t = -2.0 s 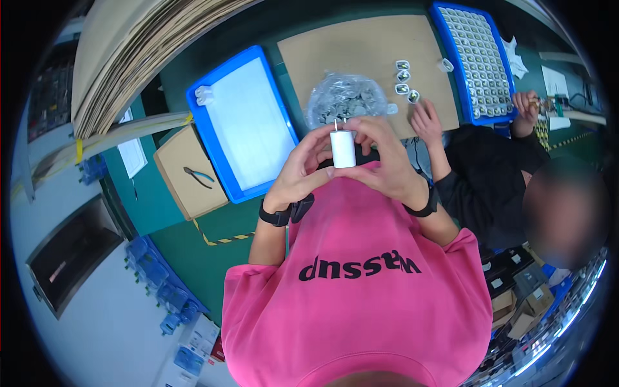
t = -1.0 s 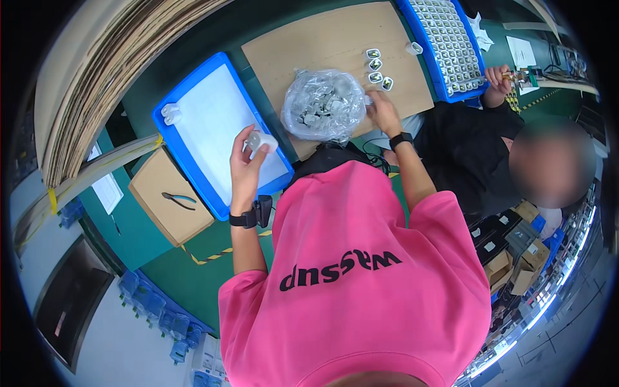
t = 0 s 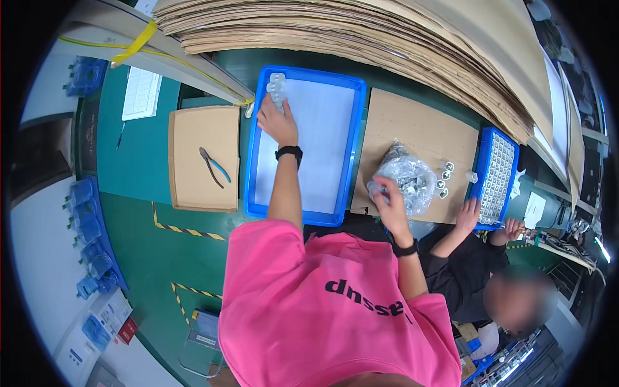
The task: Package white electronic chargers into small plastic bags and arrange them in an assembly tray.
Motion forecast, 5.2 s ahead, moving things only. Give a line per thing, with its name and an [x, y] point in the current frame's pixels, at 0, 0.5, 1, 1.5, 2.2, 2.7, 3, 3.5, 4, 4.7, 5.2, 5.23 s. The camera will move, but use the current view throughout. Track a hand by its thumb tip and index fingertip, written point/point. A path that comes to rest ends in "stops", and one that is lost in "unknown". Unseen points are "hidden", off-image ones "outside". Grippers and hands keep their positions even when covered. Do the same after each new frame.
white plug charger: [278, 100] [273, 109] [247, 104] [275, 101] stops
white charger body: [443, 193] [443, 193] [443, 193] [430, 187] [433, 196] [433, 196] [432, 196] [433, 208] [442, 229] [430, 229] [438, 224] [437, 223]
gray pronged charger cap: [375, 188] [400, 217] hidden hidden hidden hidden [486, 246] [487, 252] [482, 250] [477, 251] [476, 243] [476, 243]
left hand: [284, 102]/[269, 94] [282, 110]/[263, 109] [257, 102]/[236, 109] [397, 184]/[398, 174] [396, 175]/[395, 167] [401, 173]/[401, 170] [424, 199]/[430, 187] [426, 212]/[432, 200] [437, 242]/[445, 222] [433, 227]/[436, 220] [439, 223]/[442, 214] [439, 221]/[441, 213]
right hand: [373, 192]/[374, 179] [394, 219]/[394, 207] [418, 220]/[417, 211] [425, 190]/[434, 184] [425, 214]/[429, 206] [415, 193]/[415, 189] [465, 236]/[465, 229] [464, 246]/[466, 235] [454, 240]/[456, 231] [442, 240]/[449, 236] [440, 234]/[449, 231] [440, 233]/[449, 230]

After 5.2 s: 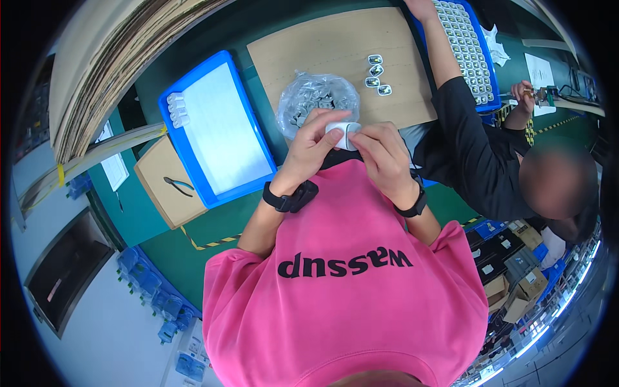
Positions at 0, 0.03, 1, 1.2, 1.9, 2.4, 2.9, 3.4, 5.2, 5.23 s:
white charger body: [338, 135] [338, 135] [346, 126] [345, 125] [344, 124] [336, 120] [329, 111] [327, 126] [192, 121] [192, 122]
gray pronged charger cap: [353, 135] [353, 135] [348, 142] [347, 142] [347, 140] [339, 137] [331, 123] [326, 113] hidden hidden
left hand: [343, 133]/[352, 121] [343, 131]/[351, 120] [341, 146]/[348, 120] [342, 147]/[347, 118] [342, 140]/[345, 118] [339, 135]/[338, 117] [326, 121]/[330, 109] [326, 137]/[317, 103] [207, 126]/[202, 112] [214, 123]/[209, 109]
right hand: [357, 145]/[355, 136] [357, 144]/[356, 135] [359, 143]/[358, 113] [356, 146]/[353, 123] [357, 141]/[355, 120] [348, 141]/[345, 126] [337, 124]/[336, 116] [339, 138]/[333, 106] [332, 104]/[330, 98] [331, 103]/[329, 98]

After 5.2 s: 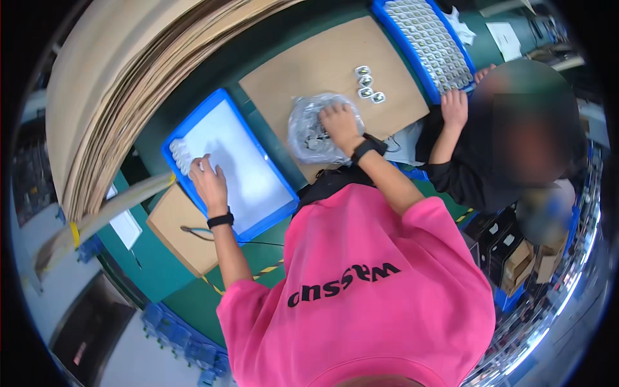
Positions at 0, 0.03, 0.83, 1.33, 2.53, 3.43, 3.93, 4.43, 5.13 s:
white charger body: [366, 93] [366, 93] [357, 93] [375, 117] [378, 159] [367, 145] [368, 144] [365, 137] [362, 139]
gray pronged charger cap: hidden hidden [407, 137] [407, 127] [392, 147] [376, 153] [375, 152] [368, 149] [362, 151]
left hand: [216, 168]/[208, 155] [223, 164]/[216, 150] [348, 100]/[344, 97] [369, 130]/[363, 115] [374, 163]/[376, 139] [368, 165]/[364, 137] [368, 163]/[363, 133] [366, 156]/[365, 130] [360, 154]/[361, 130]
right hand: [332, 122]/[328, 117] [330, 122]/[327, 117] [418, 139]/[409, 131] [419, 132]/[408, 120] [400, 141]/[392, 139] [376, 159]/[384, 153] [375, 158]/[383, 153] [369, 161]/[375, 153] [376, 156]/[370, 145]

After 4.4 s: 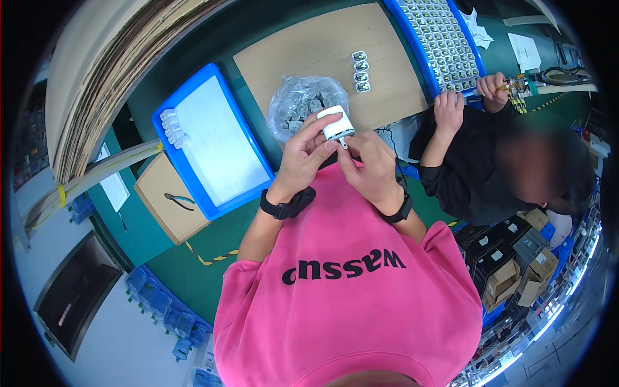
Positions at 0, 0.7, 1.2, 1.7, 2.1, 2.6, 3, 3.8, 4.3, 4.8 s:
white charger body: [335, 123] [333, 125] [336, 130] [338, 130] [339, 137] [333, 132] [323, 129] [330, 141] [290, 174] [204, 167]
gray pronged charger cap: [340, 136] [334, 137] [338, 140] [338, 143] [338, 154] [332, 149] [323, 140] [327, 117] [303, 145] hidden
left hand: [336, 143]/[340, 116] [331, 140]/[337, 116] [334, 147]/[340, 117] [337, 151]/[343, 122] [335, 159]/[344, 134] [327, 151]/[335, 132] [319, 141]/[324, 127] [321, 148]/[312, 113] [305, 181]/[294, 142] [228, 161]/[217, 147]
right hand: [341, 149]/[346, 142] [350, 145]/[341, 132] [348, 153]/[341, 141] [347, 157]/[341, 146] [343, 158]/[350, 125] [340, 154]/[338, 124] [327, 144]/[327, 124] [331, 144]/[329, 111] [308, 177]/[309, 143] [261, 174]/[235, 158]

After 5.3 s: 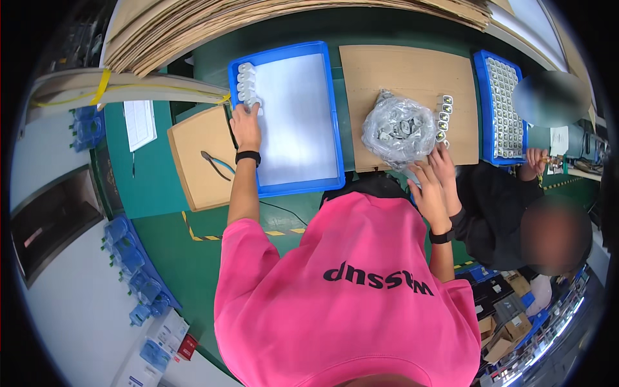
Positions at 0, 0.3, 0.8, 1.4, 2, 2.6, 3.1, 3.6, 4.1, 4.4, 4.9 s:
white charger body: [441, 135] [441, 135] [441, 135] [441, 135] [428, 131] [464, 170] [464, 190] [470, 199] [466, 183] [463, 177] [465, 176]
gray pronged charger cap: hidden hidden hidden hidden [451, 184] [467, 180] [468, 181] [465, 177] [462, 186] [458, 180] [454, 180]
left hand: [251, 118]/[257, 105] [291, 115]/[282, 100] [275, 110]/[266, 100] [425, 127]/[423, 118] [414, 137]/[406, 124] [438, 174]/[449, 159] [437, 196]/[450, 178] [443, 204]/[457, 187] [446, 192]/[449, 164] [445, 191]/[450, 158] [446, 191]/[453, 161]
right hand: [411, 182]/[413, 167] [412, 189]/[413, 175] [408, 143]/[407, 135] [392, 130]/[398, 118] [451, 187]/[451, 182] [471, 185]/[469, 174] [470, 188]/[475, 172] [470, 182]/[468, 175] [468, 182]/[463, 178] [457, 184]/[466, 178] [451, 185]/[462, 181]

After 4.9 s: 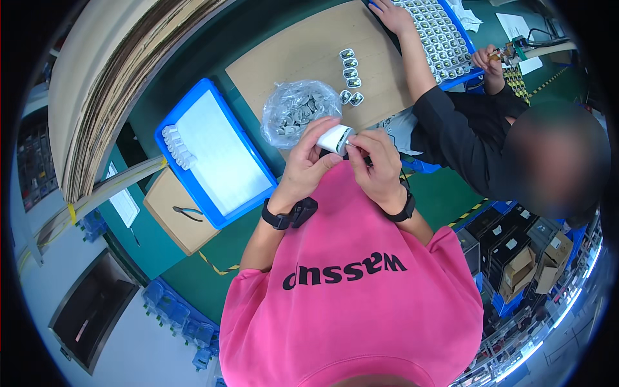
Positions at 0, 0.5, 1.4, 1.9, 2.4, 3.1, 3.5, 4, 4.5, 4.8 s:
white charger body: [333, 138] [333, 125] [333, 131] [331, 125] [334, 132] [328, 128] [323, 135] [322, 144] [325, 149] [324, 135]
gray pronged charger cap: [345, 142] [340, 136] [338, 146] [337, 139] [345, 150] [338, 146] [336, 133] [335, 142] [337, 149] [336, 144]
left hand: [342, 159]/[339, 122] [340, 148]/[340, 119] [335, 149]/[341, 131] [335, 138]/[339, 123] [346, 157]/[343, 128] [340, 149]/[333, 121] [329, 142]/[327, 123] [338, 160]/[331, 124] [340, 167]/[337, 134] [340, 159]/[336, 128]
right hand: [349, 148]/[352, 139] [343, 143]/[346, 135] [343, 146]/[337, 122] [344, 136]/[336, 117] [350, 148]/[337, 115] [342, 143]/[332, 113] [339, 143]/[335, 128] [344, 148]/[340, 132] [344, 153]/[340, 140] [344, 151]/[338, 141]

